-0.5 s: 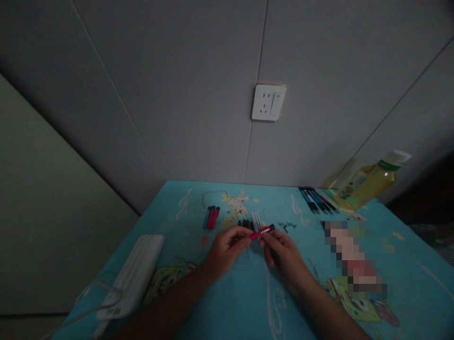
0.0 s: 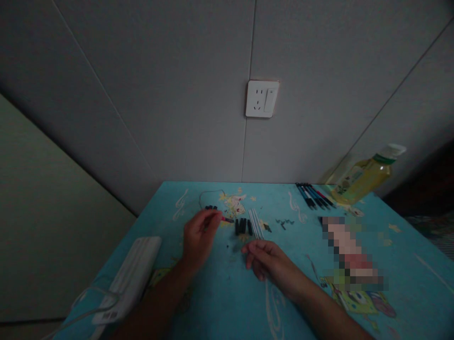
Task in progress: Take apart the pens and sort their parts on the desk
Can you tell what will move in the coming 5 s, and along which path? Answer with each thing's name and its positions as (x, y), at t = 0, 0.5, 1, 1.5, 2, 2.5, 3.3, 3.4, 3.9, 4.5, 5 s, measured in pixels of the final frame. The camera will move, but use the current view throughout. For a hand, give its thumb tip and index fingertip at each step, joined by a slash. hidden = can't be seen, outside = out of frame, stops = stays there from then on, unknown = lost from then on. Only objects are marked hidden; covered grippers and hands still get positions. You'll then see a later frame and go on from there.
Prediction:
red pen barrel: (224, 219) (223, 212) hidden hidden hidden (214, 218) stops
blue pen barrel: (305, 196) (305, 196) (305, 196) (305, 196) (305, 196) (271, 197) (254, 232) (253, 235) (247, 233) (248, 236) (222, 227)
black pen grip: hidden hidden hidden hidden hidden hidden hidden hidden (253, 233) (255, 235) (227, 225)
left hand: (217, 218)/(221, 215) (224, 225)/(227, 220) (222, 225)/(223, 220) (216, 220)/(218, 218) (225, 224)/(229, 221) (251, 238)/(258, 231) (242, 245)/(257, 236) (241, 244)/(257, 234) (236, 240)/(251, 229) (239, 242)/(253, 232) (221, 230)/(220, 224)
right hand: (251, 244)/(242, 252) (250, 251)/(248, 257) (268, 231)/(263, 238) (315, 203)/(314, 203) (317, 202)/(315, 202) (289, 207)/(285, 200) (265, 239)/(261, 237) (265, 240)/(259, 238) (286, 230)/(289, 233) (275, 232)/(276, 236) (273, 232)/(274, 235)

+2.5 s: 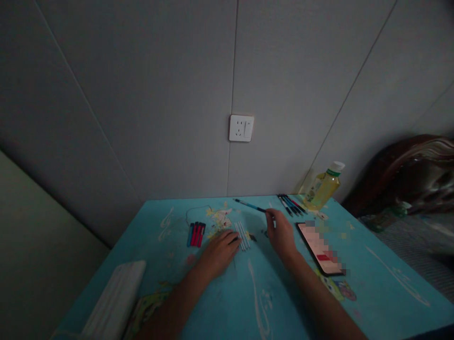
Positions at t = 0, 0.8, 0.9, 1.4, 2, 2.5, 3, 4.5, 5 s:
blue pen barrel: (254, 208) (243, 241) (241, 245) (235, 244) (236, 246) (211, 241) (216, 246) (239, 255) (236, 253)
black pen grip: hidden hidden hidden (240, 244) (242, 246) (215, 240) (220, 244) (240, 256) (238, 254)
left hand: (239, 249)/(245, 242) (231, 256)/(244, 245) (230, 256)/(244, 244) (225, 253)/(238, 241) (228, 255)/(241, 243) (210, 245)/(208, 239) (210, 249)/(211, 247) (235, 262)/(236, 253) (236, 258)/(236, 252)
right hand: (269, 215)/(266, 210) (251, 246)/(248, 246) (251, 247)/(246, 247) (269, 238)/(272, 241) (260, 240)/(261, 244) (258, 241)/(259, 244) (260, 241)/(258, 242) (247, 259)/(242, 253) (251, 250)/(246, 249)

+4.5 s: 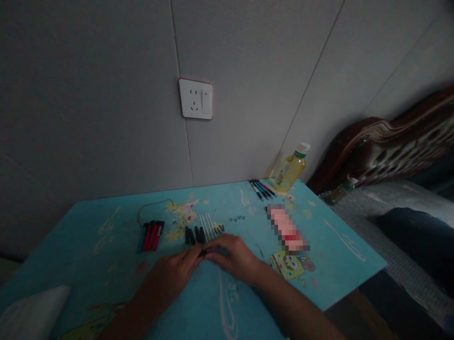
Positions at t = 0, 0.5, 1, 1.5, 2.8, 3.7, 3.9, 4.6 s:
small pen tip cone: hidden (207, 245) (244, 218) (240, 221) stops
right hand: (209, 256)/(204, 250) (214, 245)/(209, 244) (248, 221)/(246, 221) (244, 224)/(241, 219) (210, 254)/(209, 257) (210, 258)/(205, 254) (209, 259)/(206, 249) (214, 247)/(207, 248)

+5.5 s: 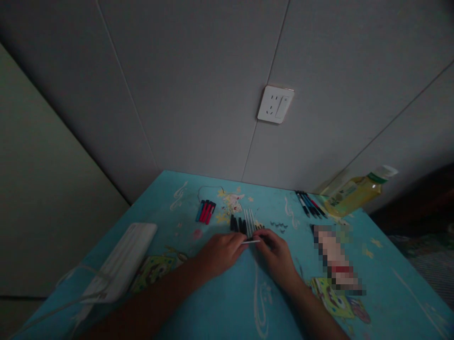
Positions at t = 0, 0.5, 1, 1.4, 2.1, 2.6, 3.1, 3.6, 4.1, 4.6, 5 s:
blue pen barrel: hidden hidden hidden hidden hidden hidden hidden (228, 229) (227, 227) (231, 224) (240, 224)
white ink refill: (250, 242) (227, 213) (230, 217) (242, 230) (241, 227) (241, 226) (254, 220) hidden hidden hidden hidden
left hand: (246, 247)/(246, 244) (223, 216)/(221, 218) (225, 221)/(224, 224) (236, 232)/(236, 231) (233, 231)/(237, 227) (232, 228)/(237, 220) (225, 221)/(233, 209) (235, 227)/(238, 224) (232, 222)/(234, 219) stops
right hand: (257, 239)/(254, 236) (249, 236)/(244, 224) (233, 230)/(232, 220) (245, 232)/(240, 230) (265, 225)/(265, 227) (254, 228)/(252, 229) (258, 230)/(262, 236) (245, 235)/(242, 226) (255, 231)/(254, 234) (253, 230)/(251, 232) (252, 229)/(248, 225)

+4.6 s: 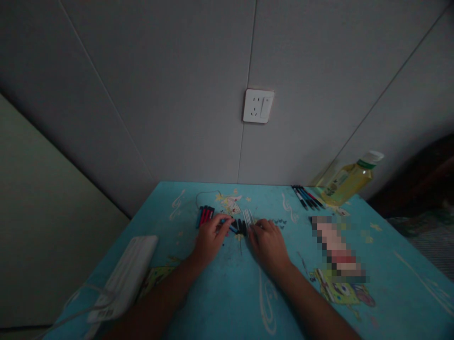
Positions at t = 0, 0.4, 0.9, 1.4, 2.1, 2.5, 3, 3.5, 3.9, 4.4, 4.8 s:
blue pen barrel: (229, 227) (238, 225) (245, 230) (253, 227) (212, 209) (216, 214) (218, 215) (218, 215) (217, 214) (218, 212) (207, 205)
left hand: (230, 223)/(232, 221) (230, 223)/(233, 220) (240, 236)/(244, 228) (238, 231)/(241, 232) (218, 221)/(216, 223) (217, 223)/(215, 224) (228, 228)/(225, 231) (239, 242)/(234, 243) (218, 219)/(219, 215) (215, 215)/(217, 217) (207, 209)/(208, 203)
right hand: (252, 230)/(251, 232) (250, 229)/(247, 225) (248, 228)/(246, 223) (257, 222)/(255, 221) (248, 230)/(241, 225) (243, 236)/(239, 238) (242, 238)/(237, 233) (239, 239)/(237, 240) (251, 227)/(248, 228) (240, 204)/(239, 203) (240, 204)/(237, 201)

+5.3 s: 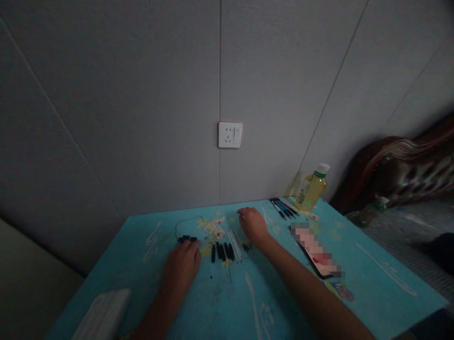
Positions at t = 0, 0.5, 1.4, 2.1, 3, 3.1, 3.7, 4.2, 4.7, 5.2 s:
dark pen: (278, 209) (277, 206) (234, 266) (233, 264) (233, 265) (234, 266) (230, 263) (231, 265) (238, 272) (239, 273)
small pen tip cone: hidden hidden hidden hidden hidden hidden (275, 233) (270, 241) (265, 242) (265, 242)
left hand: (196, 250)/(200, 242) (200, 248)/(201, 246) (232, 272)/(234, 262) (232, 271)/(232, 261) (232, 272)/(233, 262) (232, 273)/(233, 262) (231, 270)/(232, 258) (232, 271)/(233, 263) (234, 275)/(238, 269) (233, 277)/(234, 276)
right hand: (243, 217)/(239, 213) (287, 214)/(286, 214) (238, 263)/(242, 271) (240, 263)/(241, 272) (239, 266)/(234, 261) (240, 264)/(235, 265) (278, 235)/(276, 233) (274, 244)/(270, 230) (243, 271)/(247, 283) (244, 270)/(248, 281)

